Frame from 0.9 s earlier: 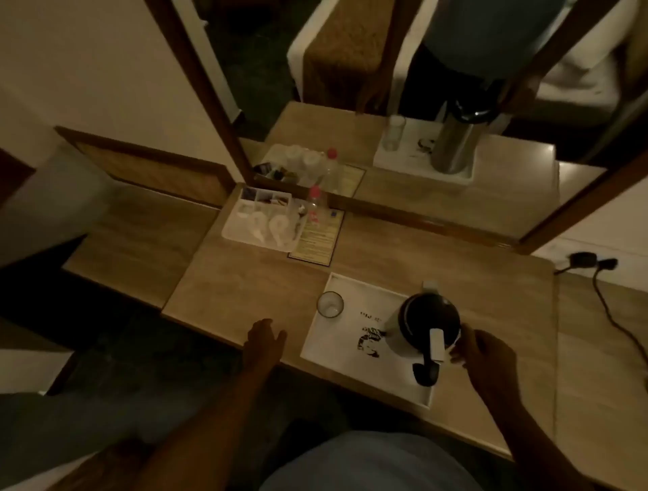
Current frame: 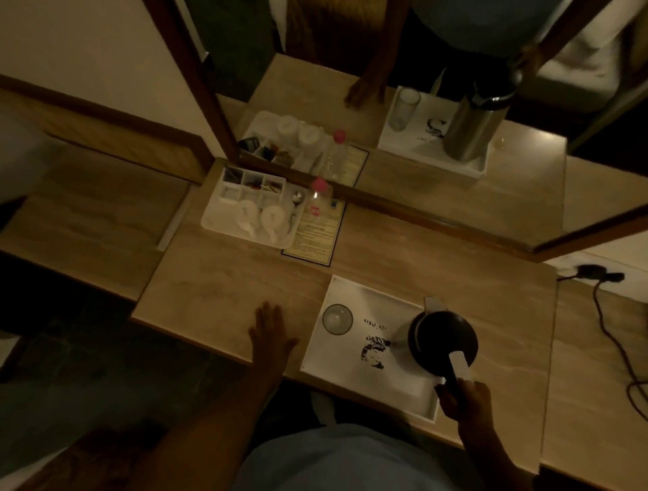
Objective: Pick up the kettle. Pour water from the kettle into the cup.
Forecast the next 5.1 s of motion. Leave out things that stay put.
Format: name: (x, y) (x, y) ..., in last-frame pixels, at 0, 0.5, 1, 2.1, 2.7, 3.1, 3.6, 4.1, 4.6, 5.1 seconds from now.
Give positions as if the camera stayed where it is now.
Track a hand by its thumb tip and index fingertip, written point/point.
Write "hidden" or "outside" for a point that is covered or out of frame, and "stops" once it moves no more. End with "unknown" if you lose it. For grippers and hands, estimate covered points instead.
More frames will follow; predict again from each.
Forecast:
steel kettle with black lid: (439, 346) (394, 355) (373, 358) (378, 359) (378, 360) (375, 362) stops
right hand: (450, 383)/(451, 404) (422, 371)/(431, 402) (396, 347)/(412, 387) (396, 342)/(404, 375) (394, 340)/(401, 373) (390, 340)/(401, 373) (389, 339)/(399, 374) (387, 336)/(399, 372) stops

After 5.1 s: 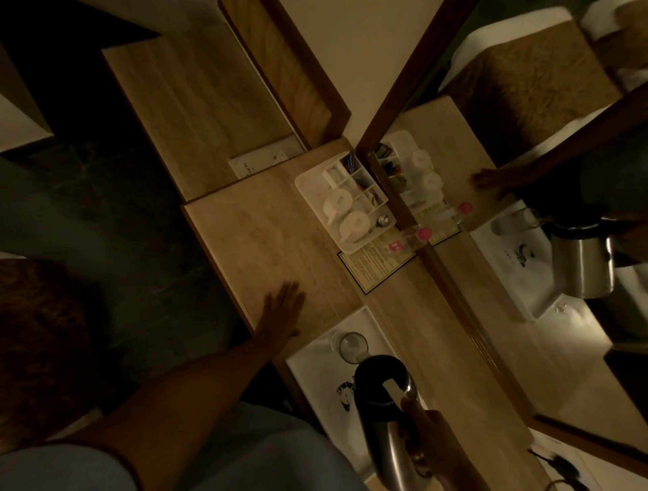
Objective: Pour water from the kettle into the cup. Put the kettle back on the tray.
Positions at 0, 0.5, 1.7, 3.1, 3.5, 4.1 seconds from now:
steel kettle with black lid: (388, 417) (385, 414) (385, 413) hidden (419, 436) (428, 455)

